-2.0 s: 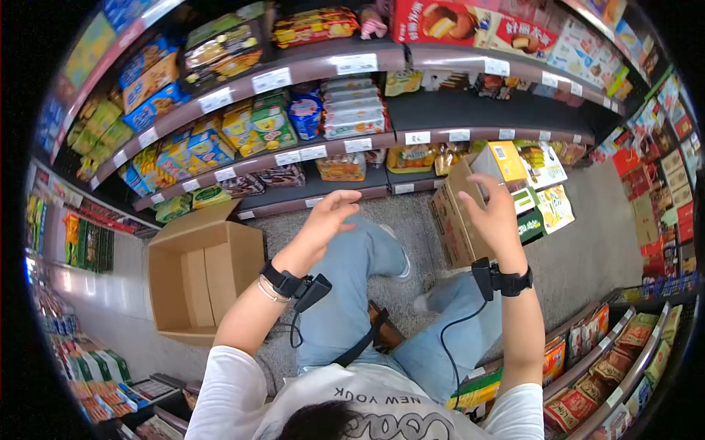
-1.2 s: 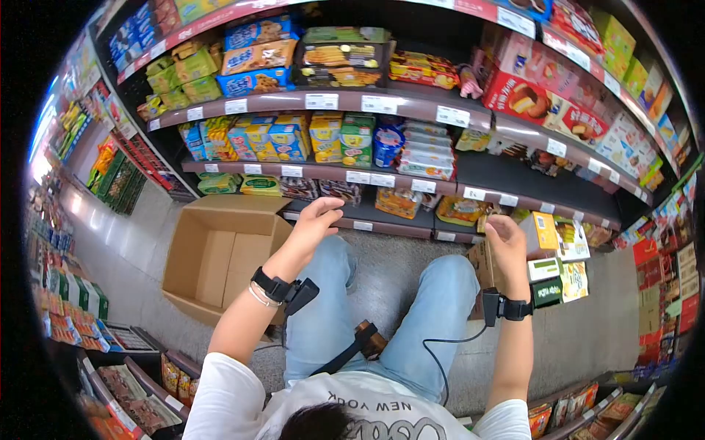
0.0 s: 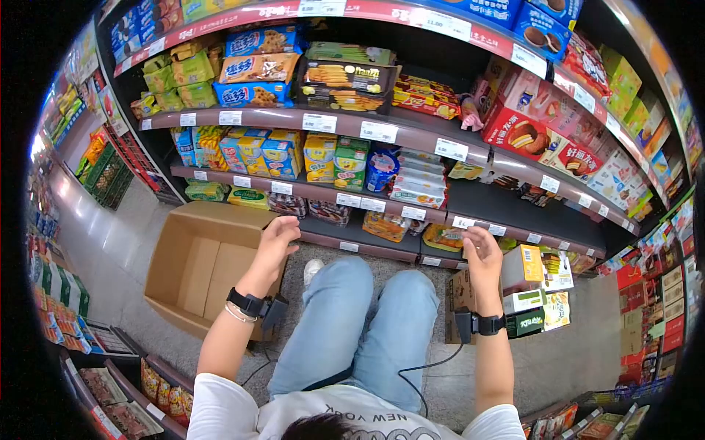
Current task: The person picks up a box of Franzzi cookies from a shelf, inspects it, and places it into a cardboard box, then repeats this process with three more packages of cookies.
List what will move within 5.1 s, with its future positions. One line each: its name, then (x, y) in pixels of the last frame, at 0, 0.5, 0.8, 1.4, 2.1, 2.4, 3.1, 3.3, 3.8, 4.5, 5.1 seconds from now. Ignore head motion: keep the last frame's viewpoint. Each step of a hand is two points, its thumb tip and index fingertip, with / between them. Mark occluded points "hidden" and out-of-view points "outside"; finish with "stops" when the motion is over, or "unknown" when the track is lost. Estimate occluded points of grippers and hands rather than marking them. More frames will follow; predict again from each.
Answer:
left hand: (295, 230)/(297, 221) (299, 194)/(296, 182) (287, 182)/(284, 171) (273, 192)/(270, 185) (219, 192)/(215, 183) (200, 203)/(196, 194) (212, 197)/(208, 188) (241, 172)/(238, 163) (257, 164)/(256, 155) (281, 114)/(282, 92) (303, 117)/(296, 97)
right hand: (467, 240)/(469, 229) (476, 211)/(477, 202) (458, 204)/(460, 199) (433, 209)/(437, 201) (352, 169)/(356, 163) (312, 167)/(316, 160) (331, 169)/(332, 166) (349, 163)/(350, 161) (373, 181)/(374, 175) (374, 102)/(401, 91) (375, 106)/(385, 103)

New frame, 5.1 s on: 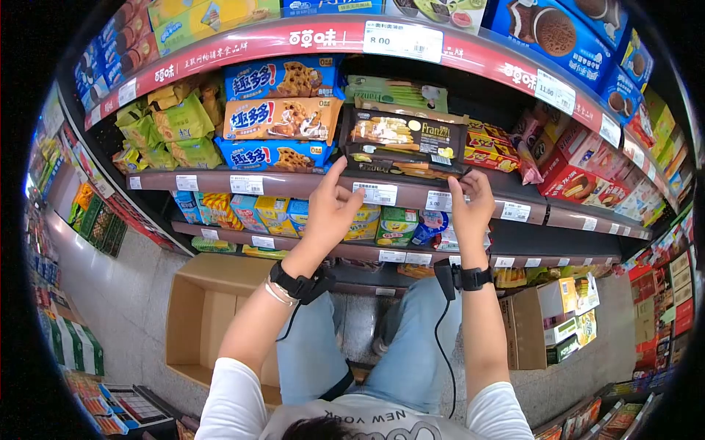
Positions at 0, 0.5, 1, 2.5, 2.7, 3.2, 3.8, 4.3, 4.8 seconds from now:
black Franzzi cookie pack: (403, 167) (409, 175) (403, 203) (344, 282) (342, 284) (322, 270) (324, 326) (320, 291) (302, 299)
left hand: (359, 194)/(342, 162) (357, 192)/(349, 160) (347, 213)/(337, 185) (302, 274)/(301, 264) (301, 272)/(298, 263) (331, 295)/(322, 263) (295, 302)/(295, 287) (318, 329)/(311, 289) (263, 305)/(294, 296)
right hand: (452, 179)/(462, 174) (459, 178)/(467, 176) (453, 205)/(467, 188) (387, 283)/(394, 268) (377, 290)/(383, 269) (330, 316)/(326, 285) (320, 306)/(327, 278) (323, 274)/(337, 250) (325, 267)/(332, 257)

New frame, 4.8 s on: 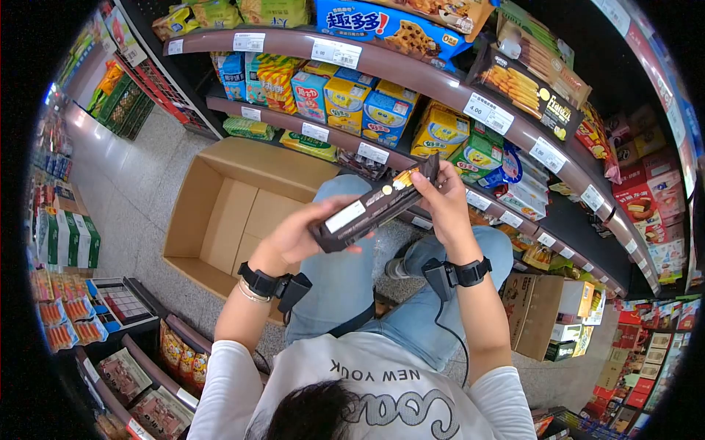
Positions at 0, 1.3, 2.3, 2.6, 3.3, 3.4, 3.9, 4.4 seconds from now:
black Franzzi cookie pack: (374, 206) (262, 226) (298, 225) (313, 228) (306, 232) stops
left hand: (330, 202)/(365, 200) (258, 262)/(257, 239) (294, 236)/(292, 237) (304, 239)/(306, 239) (286, 222)/(288, 219) (285, 210)/(288, 206) (402, 156)/(405, 129) (493, 104)/(470, 61)
right hand: (416, 175)/(422, 166) (281, 196)/(270, 181) (267, 166)/(269, 168) (270, 158)/(272, 161) (296, 121)/(294, 120) (335, 119)/(333, 115) (521, 159)/(527, 148) (565, 142)/(578, 143)

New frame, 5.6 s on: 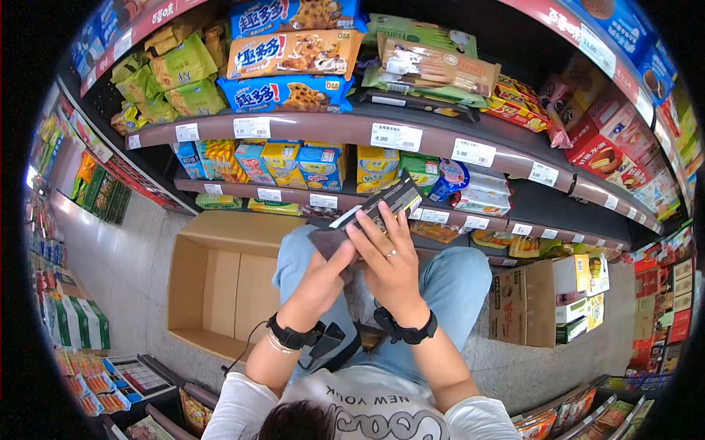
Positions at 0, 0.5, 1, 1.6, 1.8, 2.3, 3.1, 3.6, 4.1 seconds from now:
black Franzzi cookie pack: (367, 218) (350, 233) (336, 237) (259, 235) (246, 228) (247, 244) (225, 262) (235, 289) (281, 282)
left hand: (338, 238)/(354, 223) (303, 243)/(312, 230) (292, 246)/(299, 238) (253, 263)/(243, 248) (265, 273)/(248, 246) (213, 248)/(201, 235) (198, 268)/(193, 255) (231, 306)/(229, 306) (274, 297)/(270, 297)
right hand: (371, 251)/(353, 227) (410, 229)/(406, 214) (392, 230)/(389, 222) (261, 273)/(283, 216) (237, 284)/(251, 224) (259, 244)/(255, 229) (237, 261)/(239, 239) (230, 253)/(235, 239) (236, 238)/(241, 234)

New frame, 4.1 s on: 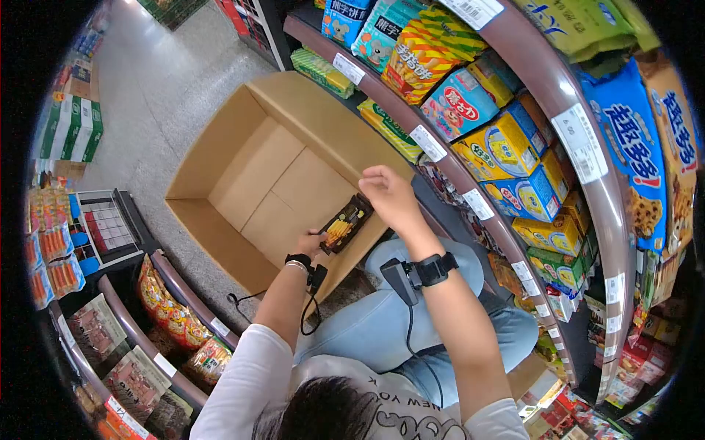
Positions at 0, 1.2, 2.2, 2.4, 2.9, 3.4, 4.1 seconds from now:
tan Franzzi cookie pack: (666, 272) (666, 272) (666, 275) (665, 284) (591, 352) (552, 347) (563, 360)
left hand: (326, 234)/(320, 230) (473, 271)/(477, 254) (660, 285)/(673, 235) (662, 293)/(673, 255) (574, 350)/(595, 332) (528, 343)/(539, 316) (548, 381)/(553, 354)
right hand: (361, 183)/(366, 175) (533, 294)/(540, 283) (657, 306)/(658, 299) (653, 309)/(657, 305) (586, 373)/(592, 364) (556, 372)/(562, 357) (516, 394)/(542, 393)

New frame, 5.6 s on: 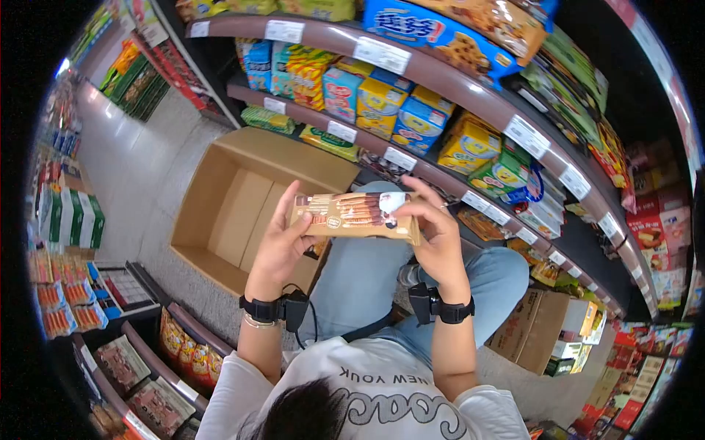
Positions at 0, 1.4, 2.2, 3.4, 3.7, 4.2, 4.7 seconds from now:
tan Franzzi cookie pack: (355, 214) (287, 227) (317, 230) (313, 224) hidden hidden hidden
left hand: (308, 214)/(300, 185) (282, 247)/(281, 236) (314, 245)/(314, 234) (296, 208)/(297, 201) (361, 174)/(358, 153) (538, 138)/(530, 101) (562, 95)/(546, 82)
right hand: (400, 229)/(397, 212) (290, 215)/(294, 197) (306, 220)/(314, 205) (284, 165)/(284, 156) (410, 144)/(412, 128) (598, 157)/(606, 151) (597, 130)/(599, 136)

